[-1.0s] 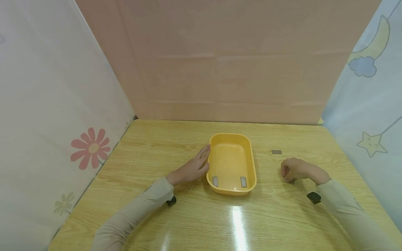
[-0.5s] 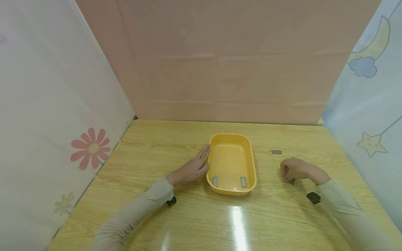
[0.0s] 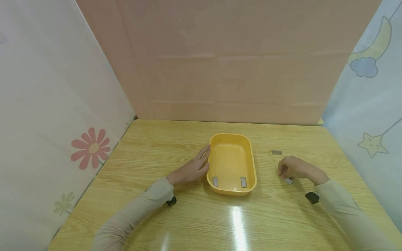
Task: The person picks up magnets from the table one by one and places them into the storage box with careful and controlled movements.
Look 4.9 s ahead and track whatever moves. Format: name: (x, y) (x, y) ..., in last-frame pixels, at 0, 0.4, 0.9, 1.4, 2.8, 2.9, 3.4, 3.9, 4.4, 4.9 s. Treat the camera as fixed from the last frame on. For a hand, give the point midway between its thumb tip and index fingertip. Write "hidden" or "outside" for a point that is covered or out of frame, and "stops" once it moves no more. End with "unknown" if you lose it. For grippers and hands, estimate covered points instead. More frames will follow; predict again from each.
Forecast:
small gray rectangular magnet: (288, 180) (285, 176) (284, 174) (281, 172) (269, 158) (268, 158) (266, 156) (263, 153) (260, 150) (254, 147)
right hand: (287, 178) (285, 175) (284, 173) (281, 171) (271, 157) (270, 156) (268, 154) (265, 152) (262, 148) (256, 145)

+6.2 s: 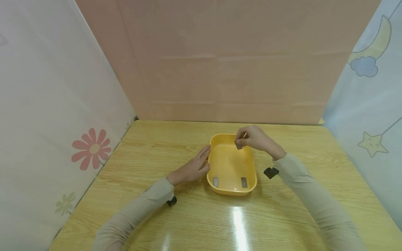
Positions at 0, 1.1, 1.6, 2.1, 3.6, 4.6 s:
small gray rectangular magnet: (239, 144) (227, 143) (224, 143) (221, 144) (217, 153) (217, 152)
right hand: (239, 143) (229, 141) (226, 141) (224, 141) (221, 149) (221, 149)

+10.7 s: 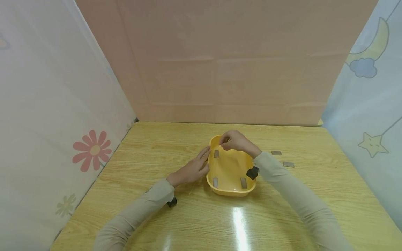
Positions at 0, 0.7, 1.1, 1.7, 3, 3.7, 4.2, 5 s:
right hand: (224, 146) (229, 147) (233, 147) (238, 148) (251, 147) (259, 149) (265, 151) (273, 153)

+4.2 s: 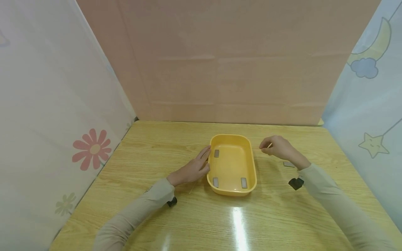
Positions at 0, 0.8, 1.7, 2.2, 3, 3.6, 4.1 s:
right hand: (265, 151) (274, 153) (281, 158) (287, 162) (290, 165) stops

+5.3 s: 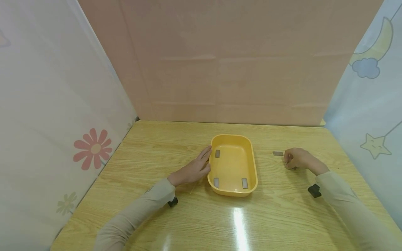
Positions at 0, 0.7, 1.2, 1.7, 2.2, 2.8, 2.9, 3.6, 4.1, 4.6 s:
small gray rectangular magnet: (292, 167) (292, 168) (292, 168) (291, 167) (289, 166) (285, 165) (285, 165) (282, 164) (280, 164) (278, 164)
right hand: (291, 167) (291, 166) (291, 166) (289, 165) (287, 164) (284, 164) (284, 163) (282, 162) (280, 162) (278, 162)

